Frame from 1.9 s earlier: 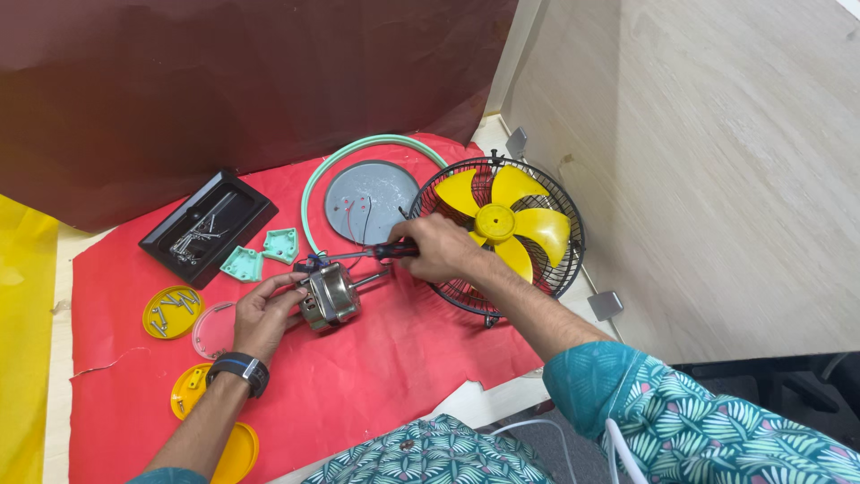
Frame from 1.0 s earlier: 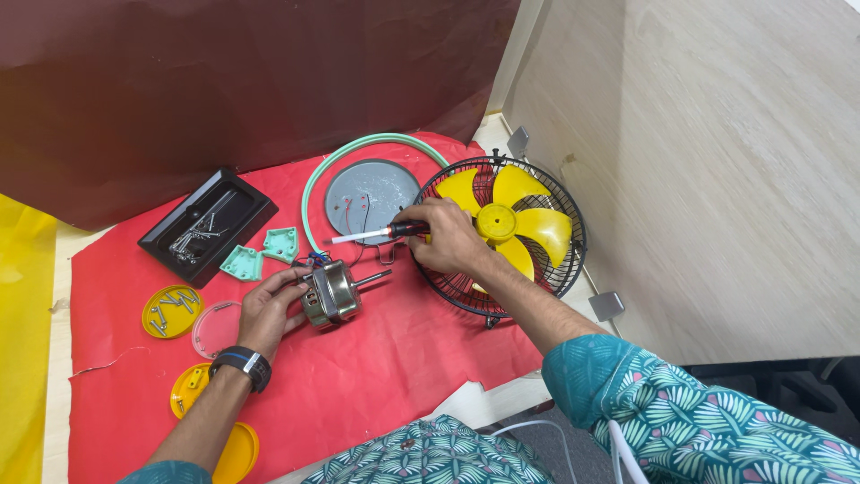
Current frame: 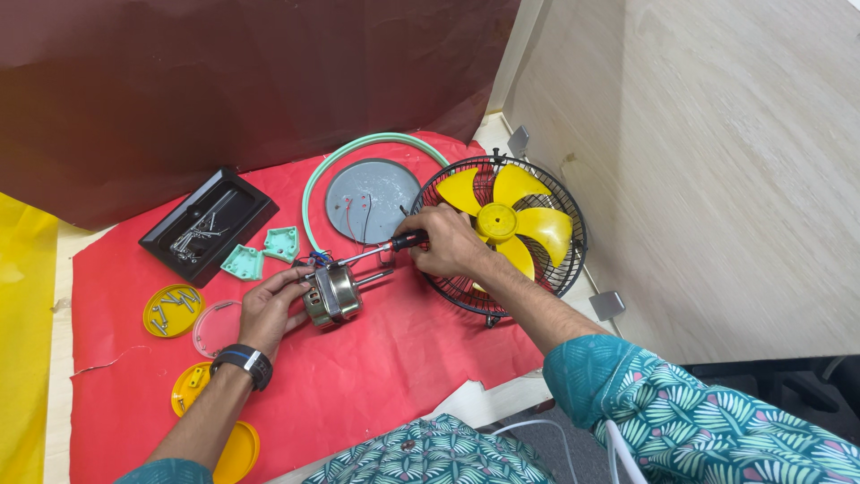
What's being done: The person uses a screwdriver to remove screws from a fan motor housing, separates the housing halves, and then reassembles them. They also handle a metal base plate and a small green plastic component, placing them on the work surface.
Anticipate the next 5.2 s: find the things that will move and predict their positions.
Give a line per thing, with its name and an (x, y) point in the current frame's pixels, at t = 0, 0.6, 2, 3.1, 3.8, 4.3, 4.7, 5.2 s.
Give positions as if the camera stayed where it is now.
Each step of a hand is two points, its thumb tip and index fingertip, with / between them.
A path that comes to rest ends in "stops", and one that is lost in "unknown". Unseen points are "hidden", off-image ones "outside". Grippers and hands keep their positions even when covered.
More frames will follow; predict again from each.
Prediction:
black-handled screwdriver: (387, 246) (388, 243) (390, 242) (387, 240) (382, 235) stops
right hand: (421, 252)/(400, 237) (422, 248)/(412, 229) (418, 244)/(418, 226) (408, 217)/(430, 243) (410, 210)/(415, 205) (413, 189)/(408, 183) (417, 199)/(416, 193) (420, 196)/(419, 180)

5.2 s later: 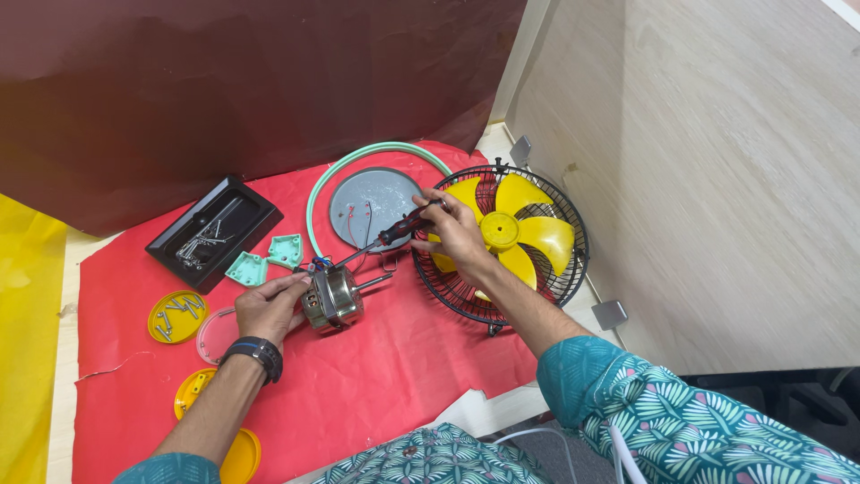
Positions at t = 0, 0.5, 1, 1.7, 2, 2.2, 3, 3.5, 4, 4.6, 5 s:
black-handled screwdriver: (386, 237) (388, 240) (388, 239) (391, 238) (391, 238) (392, 239) (406, 227) (402, 261) (368, 261) (369, 261) (389, 287)
right hand: (425, 204)/(423, 189) (414, 197)/(420, 221) (432, 214)/(421, 189) (417, 201)/(419, 207) (419, 208)/(424, 197) (418, 212)/(425, 209) (428, 186)/(429, 191) (357, 250)/(356, 252) (341, 272)/(343, 270) stops

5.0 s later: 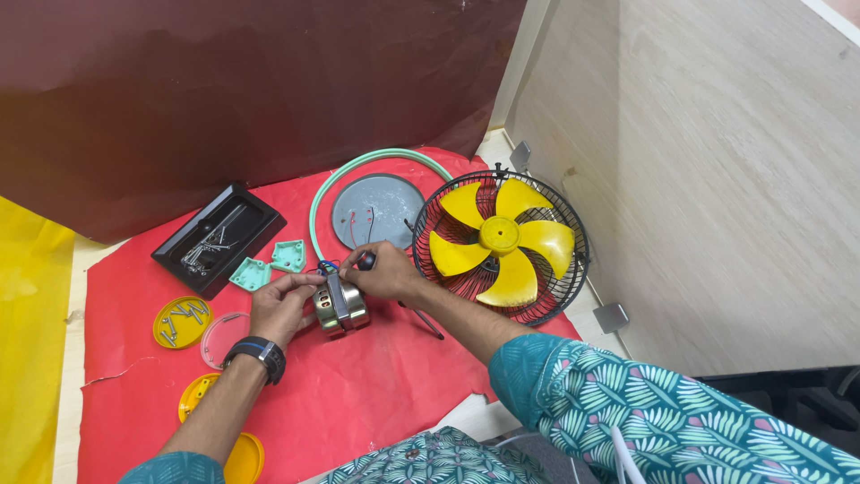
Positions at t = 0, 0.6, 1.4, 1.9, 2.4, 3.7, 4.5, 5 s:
black-handled screwdriver: (392, 290) (410, 237) (406, 245) (408, 248) (410, 245) (407, 246) stops
right hand: (345, 275)/(346, 275) (436, 205)/(445, 193) (439, 218)/(450, 212) (443, 223)/(454, 217) (447, 219)/(457, 215) (441, 223)/(452, 217) (434, 224)/(447, 218) (444, 224)/(447, 224)

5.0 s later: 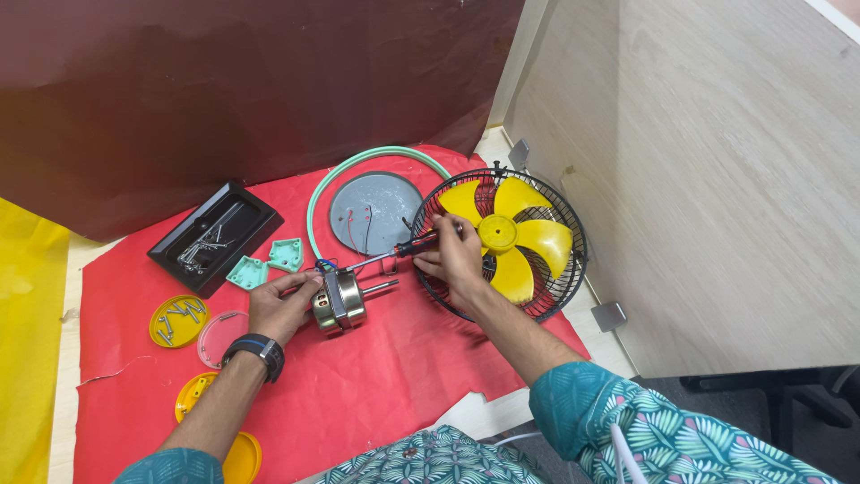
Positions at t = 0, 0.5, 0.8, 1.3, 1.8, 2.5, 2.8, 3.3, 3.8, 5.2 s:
right hand: (440, 222)/(443, 222) (440, 225)/(447, 221) (452, 224)/(449, 211) (454, 222)/(442, 227) (448, 222)/(439, 218) (435, 224)/(437, 221) (441, 222)/(442, 212) (441, 221)/(440, 208) (441, 221)/(442, 207) (430, 216)/(446, 243)

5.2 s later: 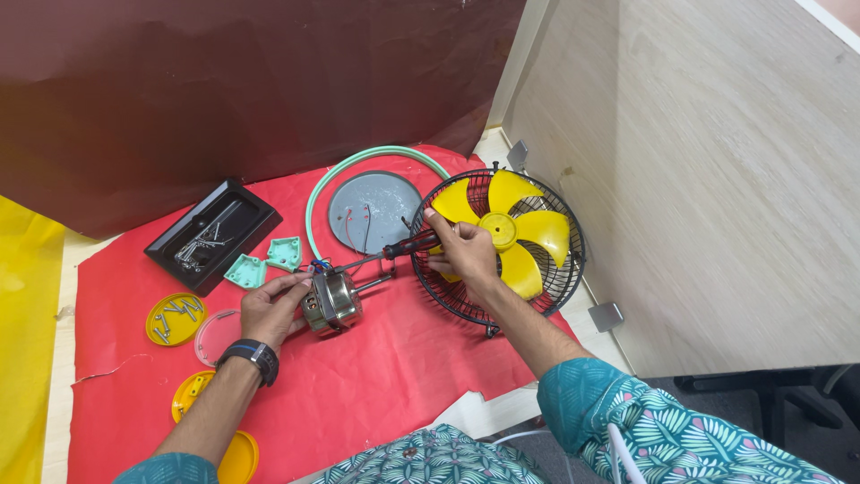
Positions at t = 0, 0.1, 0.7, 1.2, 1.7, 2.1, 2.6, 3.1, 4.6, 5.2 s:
black-handled screwdriver: (391, 251) (391, 252) (390, 250) (388, 243) stops
right hand: (430, 215)/(446, 242) (428, 217)/(435, 238) (428, 218)/(434, 218) (428, 219)/(431, 197) (428, 213)/(441, 198) (421, 214)/(434, 192) (421, 214)/(431, 192) (417, 209)/(431, 187) (429, 216)/(440, 194) (425, 217)/(438, 198)

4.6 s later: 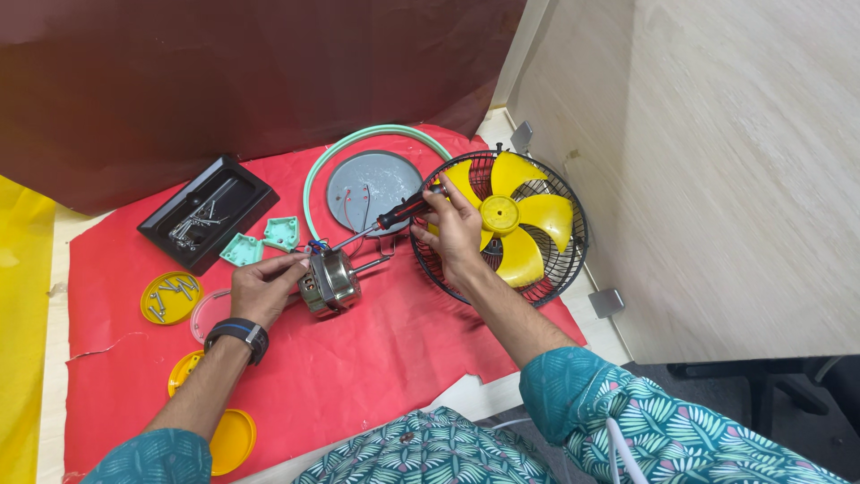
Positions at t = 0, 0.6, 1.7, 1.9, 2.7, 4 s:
right hand: (430, 197)/(442, 175) (427, 199)/(440, 179) (416, 195)/(429, 167) (411, 189)/(428, 163) (408, 194)/(430, 172) (421, 200)/(436, 192)

